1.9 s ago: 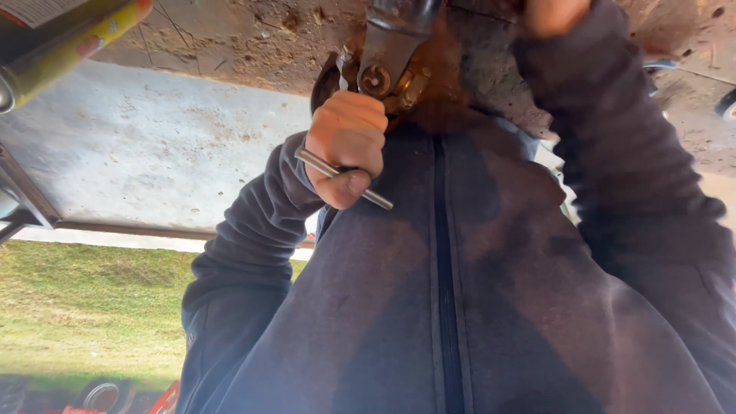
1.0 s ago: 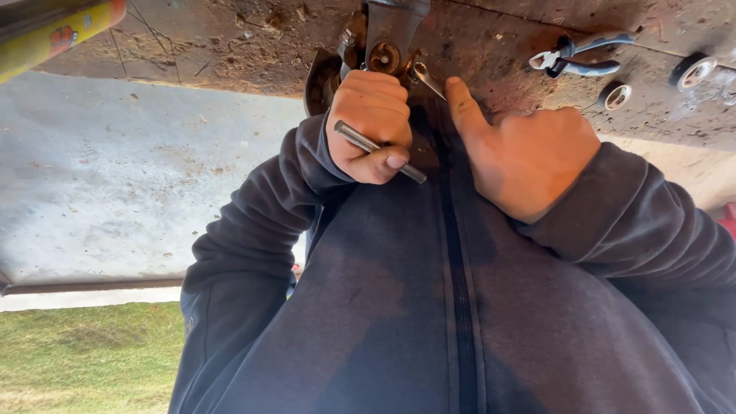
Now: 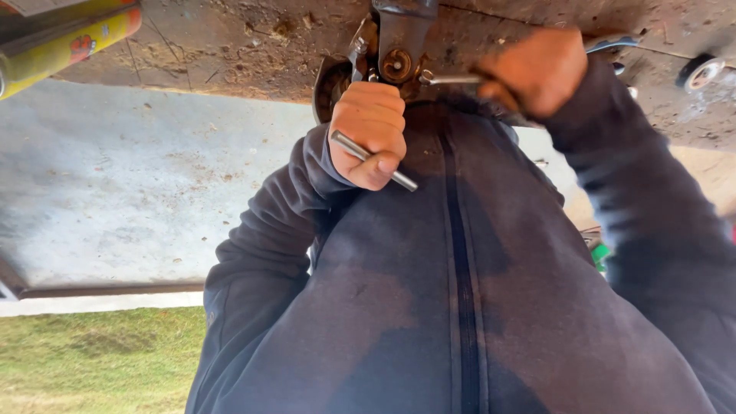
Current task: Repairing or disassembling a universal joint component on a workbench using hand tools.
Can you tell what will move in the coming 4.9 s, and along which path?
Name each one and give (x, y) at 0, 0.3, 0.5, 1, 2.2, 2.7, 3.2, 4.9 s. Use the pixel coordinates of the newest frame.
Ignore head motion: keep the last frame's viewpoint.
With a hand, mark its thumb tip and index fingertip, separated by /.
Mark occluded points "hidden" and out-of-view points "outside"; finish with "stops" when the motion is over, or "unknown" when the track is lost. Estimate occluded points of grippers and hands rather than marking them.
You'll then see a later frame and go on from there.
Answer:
steel T-handle socket wrench: (374, 161) (373, 150) (355, 141) (385, 142) (415, 156) (385, 143) (363, 132) (406, 140)
silver combination wrench: (469, 79) hidden hidden hidden (457, 96) (473, 56) (488, 16) hidden
left hand: (398, 163)/(386, 158) (400, 147)/(384, 146) (377, 141)/(369, 142) (410, 137)/(396, 136) (441, 167)/(421, 150) (408, 147)/(395, 142) (378, 128)/(376, 134) (433, 139)/(414, 138)

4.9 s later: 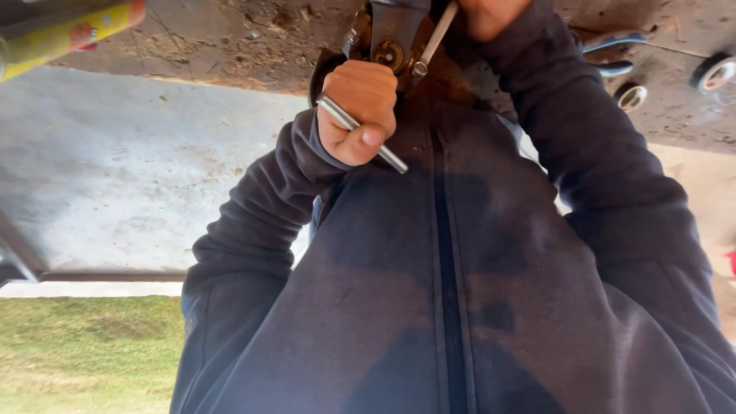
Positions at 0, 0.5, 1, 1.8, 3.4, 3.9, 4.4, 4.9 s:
steel T-handle socket wrench: (362, 135) (351, 137) (346, 133) (345, 115) (319, 111) (348, 123) (343, 115) (369, 130)
silver combination wrench: hidden hidden hidden (422, 106) hidden (431, 42) (433, 61) (436, 84)
left hand: (384, 134)/(375, 133) (368, 132)/(363, 134) (359, 134)/(361, 132) (360, 112)/(363, 114) (328, 104)/(342, 118) (364, 115)/(365, 124) (356, 114)/(360, 122) (388, 132)/(379, 128)

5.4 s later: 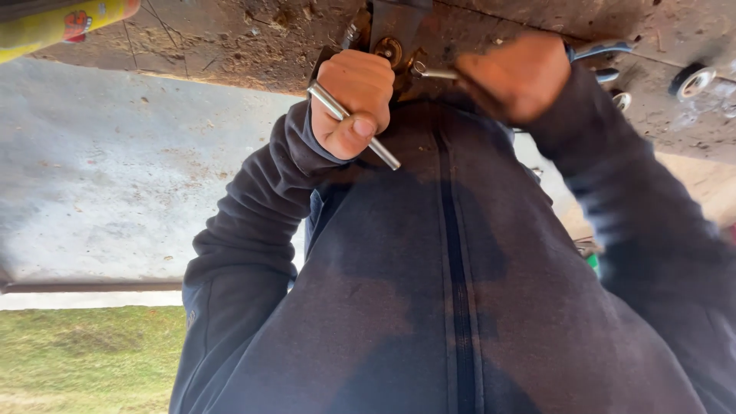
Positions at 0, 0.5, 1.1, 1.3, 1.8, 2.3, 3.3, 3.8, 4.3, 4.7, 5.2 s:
steel T-handle socket wrench: (354, 127) (339, 112) (357, 122) (353, 123) (348, 115) (343, 114) (314, 104) (340, 114) (318, 107) (357, 121) (356, 122)
silver combination wrench: (449, 75) (445, 78) (441, 83) (436, 85) (430, 43) (441, 69) (436, 49) (442, 78) stops
left hand: (373, 121)/(363, 125) (355, 101)/(354, 114) (377, 120)/(369, 121) (373, 120)/(367, 122) (369, 113)/(361, 120) (356, 104)/(357, 115) (325, 98)/(334, 111) (362, 109)/(361, 116) (333, 99)/(343, 112) (376, 115)/(370, 117) (378, 120)/(371, 118)

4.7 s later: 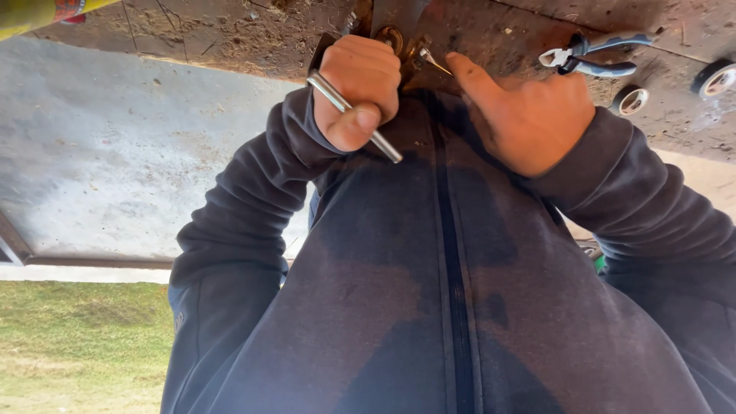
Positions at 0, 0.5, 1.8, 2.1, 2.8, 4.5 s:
steel T-handle socket wrench: (355, 117) (354, 118) (326, 102) (346, 110) (347, 120) (346, 113)
left hand: (374, 112)/(369, 113) (376, 118)/(370, 114) (342, 99)/(351, 104) (363, 100)/(366, 105) (362, 121)/(366, 118) (361, 113)/(363, 110)

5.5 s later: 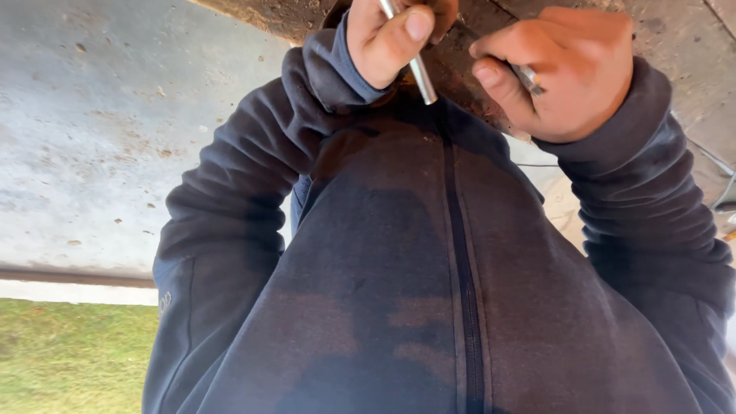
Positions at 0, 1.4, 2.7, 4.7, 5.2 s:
steel T-handle socket wrench: (406, 46) (424, 40) (382, 47) (399, 73) (364, 41)
silver combination wrench: (506, 61) (497, 59) (565, 81) (495, 61) hidden
left hand: (417, 21)/(436, 29) (448, 23)/(431, 46) (403, 27)/(385, 64) (429, 70)/(403, 72) (379, 21)/(376, 49)
right hand: (487, 68)/(494, 59) (496, 92)/(502, 79) (562, 41)/(556, 48) (529, 58)/(536, 50) unknown

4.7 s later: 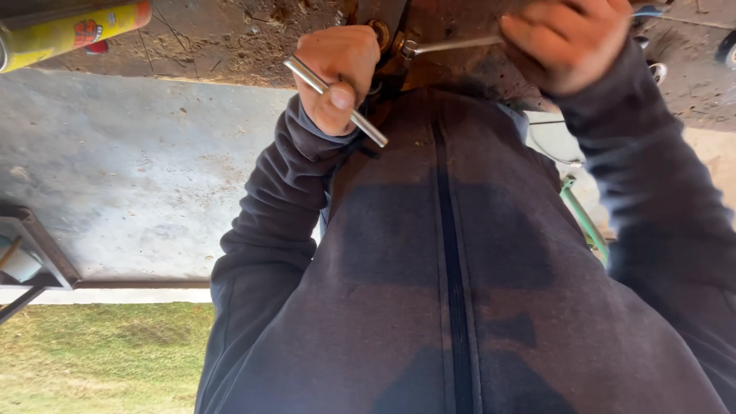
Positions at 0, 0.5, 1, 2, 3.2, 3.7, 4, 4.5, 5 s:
steel T-handle socket wrench: (336, 101) (296, 84) (321, 93) (381, 94) (344, 101) (343, 108) (344, 109) (377, 112) (394, 107)
silver combination wrench: (474, 43) hidden hidden (450, 73) hidden hidden hidden (504, 65) (472, 78)
left hand: (346, 98)/(356, 93) (288, 70)/(323, 80) (318, 83)/(344, 88) (396, 101)/(406, 81) (360, 93)/(365, 99) (349, 97)/(365, 104) (354, 104)/(365, 105) (390, 108)/(396, 103) (411, 109)/(416, 97)

